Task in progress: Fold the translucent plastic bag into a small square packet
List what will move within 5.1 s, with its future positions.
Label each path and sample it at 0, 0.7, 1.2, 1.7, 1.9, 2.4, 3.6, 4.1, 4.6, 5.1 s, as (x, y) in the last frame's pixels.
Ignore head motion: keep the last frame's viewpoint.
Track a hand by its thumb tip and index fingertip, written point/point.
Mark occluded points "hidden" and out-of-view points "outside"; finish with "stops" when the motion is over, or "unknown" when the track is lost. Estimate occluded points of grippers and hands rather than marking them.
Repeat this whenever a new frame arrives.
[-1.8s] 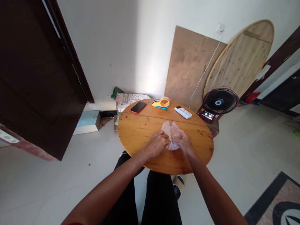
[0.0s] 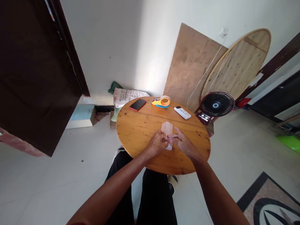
translucent plastic bag: (168, 135) (167, 135) (167, 135) (168, 135) (168, 135) (168, 135) (168, 132) (171, 133) (168, 138) (169, 145)
left hand: (168, 142)/(168, 143) (166, 142)/(168, 143) (162, 139)/(166, 137) (167, 138)/(168, 136) (166, 139)/(168, 138) (168, 142)/(168, 141) (167, 142)/(168, 143) (167, 142)/(168, 142) (166, 143)/(165, 136) (166, 143)/(166, 137)
right hand: (173, 139)/(171, 127) (172, 140)/(169, 141) (172, 142)/(168, 141) (171, 142)/(168, 143) (170, 142)/(168, 143) (173, 144)/(170, 145) (168, 126)/(169, 128) (172, 131)/(172, 131) (172, 137)/(172, 138) (173, 147)/(168, 142)

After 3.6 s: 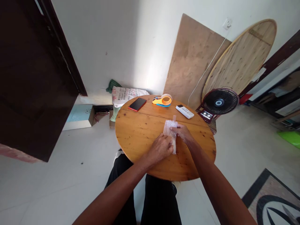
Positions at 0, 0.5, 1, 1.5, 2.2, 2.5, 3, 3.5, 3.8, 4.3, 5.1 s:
translucent plastic bag: (171, 134) (175, 135) (172, 141) (173, 148) (170, 150) (171, 151) (171, 142) (170, 141) stops
left hand: (170, 145)/(171, 147) (170, 146)/(172, 146) (169, 146)/(168, 139) (169, 146)/(170, 140) (166, 151)/(170, 145) (169, 151)/(169, 146) (170, 138)/(169, 137) (172, 135)/(171, 135) (172, 134)/(170, 135) (170, 134)/(170, 134) (168, 133)/(167, 134)
right hand: (170, 127)/(172, 129) (176, 133)/(175, 133) (176, 141)/(176, 141) (177, 151)/(172, 146) (175, 155)/(170, 148) (177, 153)/(172, 147) (175, 140)/(172, 138) (172, 146)/(177, 132) (171, 146)/(177, 135) (170, 146)/(174, 135) (171, 146)/(171, 136)

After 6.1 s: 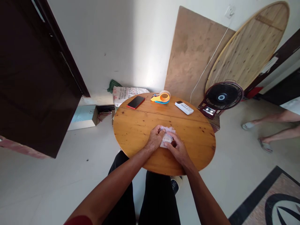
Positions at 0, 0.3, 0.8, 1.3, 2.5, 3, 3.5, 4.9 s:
left hand: (166, 130)/(165, 130) (167, 130)/(165, 130) (167, 140)/(168, 130) (167, 138)/(168, 130) (169, 136)/(168, 132) (168, 136)/(168, 132) (167, 133)/(168, 131) (164, 132)/(169, 131)
right hand: (166, 143)/(166, 133) (167, 141)/(172, 128) (168, 140)/(171, 129) (169, 137)/(168, 132) (175, 134)/(173, 130) (172, 131)/(168, 132) (171, 136)/(166, 134) (169, 137)/(167, 133)

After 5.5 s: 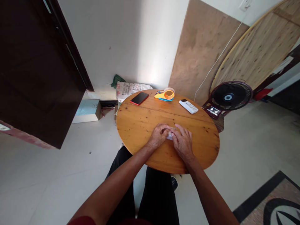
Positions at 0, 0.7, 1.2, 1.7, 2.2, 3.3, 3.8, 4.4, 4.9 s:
left hand: (167, 130)/(171, 130) (166, 131)/(169, 126) (167, 131)/(168, 124) (167, 132)/(169, 125) (167, 131)/(169, 128) (167, 131)/(168, 124) (167, 130)/(169, 126) (167, 131)/(172, 129) (166, 132)/(171, 130)
right hand: (173, 135)/(170, 130) (175, 135)/(171, 129) (177, 134)/(173, 128) (178, 134)/(175, 129) (174, 123)/(174, 120) (172, 136)/(170, 131) stops

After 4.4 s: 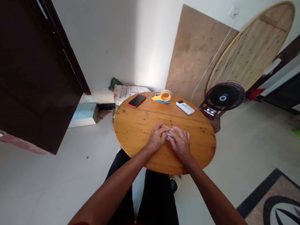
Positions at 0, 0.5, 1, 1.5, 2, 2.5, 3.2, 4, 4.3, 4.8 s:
left hand: (165, 132)/(170, 130) (164, 133)/(169, 130) (165, 134)/(170, 131) (164, 134)/(170, 131) (164, 134)/(170, 132) (165, 134)/(170, 132) (155, 128)/(156, 125) stops
right hand: (170, 136)/(169, 131) (171, 136)/(169, 131) (170, 137)/(171, 128) (170, 136)/(170, 131) (170, 136)/(170, 130) (170, 137)/(171, 130) (189, 131)/(186, 128) stops

